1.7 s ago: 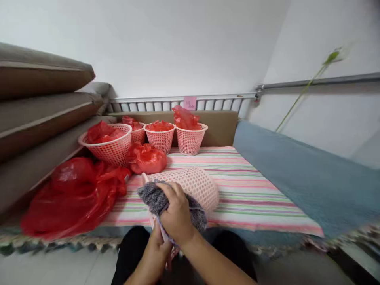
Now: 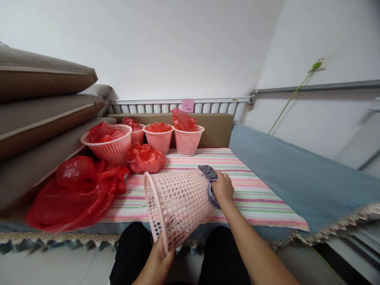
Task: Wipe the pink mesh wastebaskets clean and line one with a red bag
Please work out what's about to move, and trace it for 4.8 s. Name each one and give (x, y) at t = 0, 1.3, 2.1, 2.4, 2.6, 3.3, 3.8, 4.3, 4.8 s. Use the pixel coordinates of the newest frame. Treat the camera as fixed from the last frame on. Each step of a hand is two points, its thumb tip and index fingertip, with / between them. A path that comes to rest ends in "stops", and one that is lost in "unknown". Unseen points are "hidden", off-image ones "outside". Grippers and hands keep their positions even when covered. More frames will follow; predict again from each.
empty pink mesh wastebasket: (178, 204) (178, 187) (179, 190) (180, 190) (180, 192) (178, 189) (177, 189) (177, 190) (180, 192)
gray cleaning cloth: (211, 182) (175, 177) (204, 180) (178, 184) (171, 184) (185, 181) (181, 181) (200, 179) (166, 185)
left hand: (175, 240)/(176, 217) (173, 209)/(173, 196) (174, 190)/(162, 176) (175, 196)/(164, 180) (175, 199)/(166, 183) (175, 207)/(170, 192) (175, 210)/(170, 193) (172, 188)/(162, 174) (173, 201)/(165, 183)
right hand: (217, 179)/(214, 171) (177, 170)/(174, 160) (211, 175)/(207, 168) (182, 177)/(177, 168) (166, 180)/(162, 171) (190, 177)/(184, 166) (186, 176)/(181, 167) (208, 177)/(204, 169) (165, 184)/(160, 171)

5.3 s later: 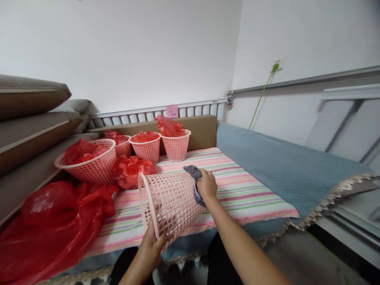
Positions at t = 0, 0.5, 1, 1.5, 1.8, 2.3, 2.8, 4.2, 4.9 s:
gray cleaning cloth: (196, 182) (149, 198) (196, 184) (172, 195) (154, 200) (198, 183) (151, 197) (163, 199) (186, 188)
left hand: (166, 225)/(155, 206) (166, 228)/(158, 209) (167, 232)/(160, 209) (163, 213)/(151, 196) (163, 219)/(154, 198) (167, 225)/(155, 205) (166, 227)/(157, 210) (167, 216)/(155, 198) (168, 224)/(161, 206)
right hand: (203, 177)/(198, 171) (148, 196)/(140, 182) (204, 178)/(200, 172) (174, 189)/(168, 177) (154, 198)/(146, 185) (204, 178)/(201, 171) (149, 194)/(142, 181) (164, 194)/(156, 182) (187, 183)/(181, 173)

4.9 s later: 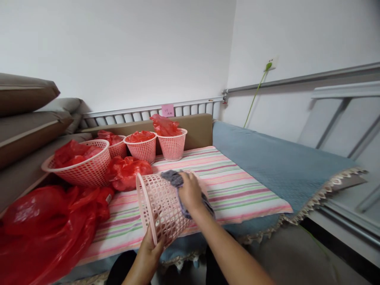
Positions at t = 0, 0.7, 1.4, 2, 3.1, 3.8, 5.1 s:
gray cleaning cloth: (182, 189) (196, 183) (157, 201) (192, 181) (185, 188) (172, 195) (147, 198)
left hand: (164, 229)/(158, 209) (164, 237)/(159, 215) (161, 218)/(150, 199) (165, 225)/(153, 207) (164, 231)/(155, 211) (159, 214)/(147, 196) (162, 228)/(153, 209)
right hand: (183, 184)/(178, 174) (203, 178)/(198, 171) (156, 196)/(148, 182) (199, 177)/(195, 169) (191, 182)/(185, 172) (175, 189)/(167, 177) (145, 196)/(137, 181)

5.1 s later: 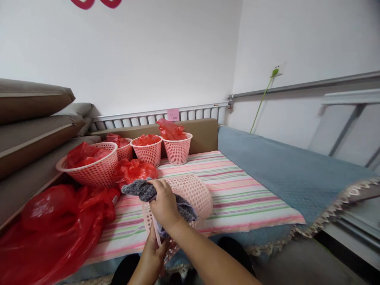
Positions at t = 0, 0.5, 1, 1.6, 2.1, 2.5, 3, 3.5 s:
empty pink mesh wastebasket: (176, 210) (176, 207) (175, 214) (175, 218) (175, 215) (177, 216) (175, 216) (178, 218)
gray cleaning cloth: (155, 199) (200, 187) (185, 193) (194, 190) (202, 187) (168, 196) (187, 193) (200, 193)
left hand: (170, 231)/(160, 211) (172, 235)/(165, 213) (170, 211)/(158, 196) (173, 220)/(159, 204) (171, 222)/(158, 205) (171, 222)/(160, 205) (172, 229)/(159, 210) (169, 210)/(156, 192)
right hand: (153, 198)/(146, 182) (206, 181)/(202, 175) (188, 186)/(183, 177) (200, 185)/(193, 176) (208, 182)/(204, 176) (170, 187)/(163, 177) (192, 186)/(183, 178) (205, 187)/(199, 179)

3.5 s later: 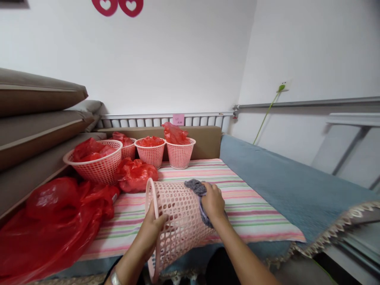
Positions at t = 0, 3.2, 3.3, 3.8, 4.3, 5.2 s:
empty pink mesh wastebasket: (179, 219) (188, 186) (186, 186) (186, 186) (187, 183) (183, 184)
gray cleaning cloth: (201, 198) (191, 182) (200, 178) (199, 180) (184, 187) (180, 192)
left hand: (171, 211)/(159, 192) (191, 198)/(179, 189) (193, 201)/(179, 191) (192, 191)/(180, 180) (194, 201)/(188, 193) (190, 197)/(187, 189)
right hand: (207, 192)/(200, 183) (196, 180)/(190, 169) (205, 177)/(200, 168) (202, 178)/(199, 169) (189, 187)/(183, 173) (180, 198)/(176, 183)

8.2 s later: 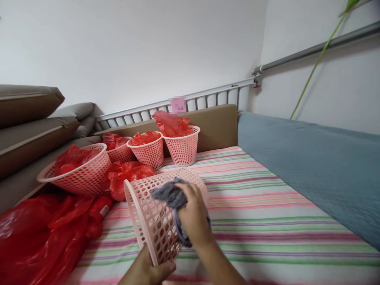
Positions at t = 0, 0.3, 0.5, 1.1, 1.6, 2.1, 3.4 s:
gray cleaning cloth: (177, 205) (157, 220) (190, 193) (171, 211) (200, 188) (199, 193) (181, 204)
left hand: (177, 262)/(174, 218) (178, 270)/(179, 229) (173, 274)/(177, 236) (179, 246)/(175, 215) (177, 262)/(182, 234) (171, 239)/(165, 204) (177, 243)/(172, 210)
right hand: (185, 203)/(175, 186) (164, 220)/(154, 198) (195, 189)/(189, 175) (179, 208)/(170, 190) (205, 185)/(199, 171) (204, 190)/(200, 178) (183, 206)/(175, 188)

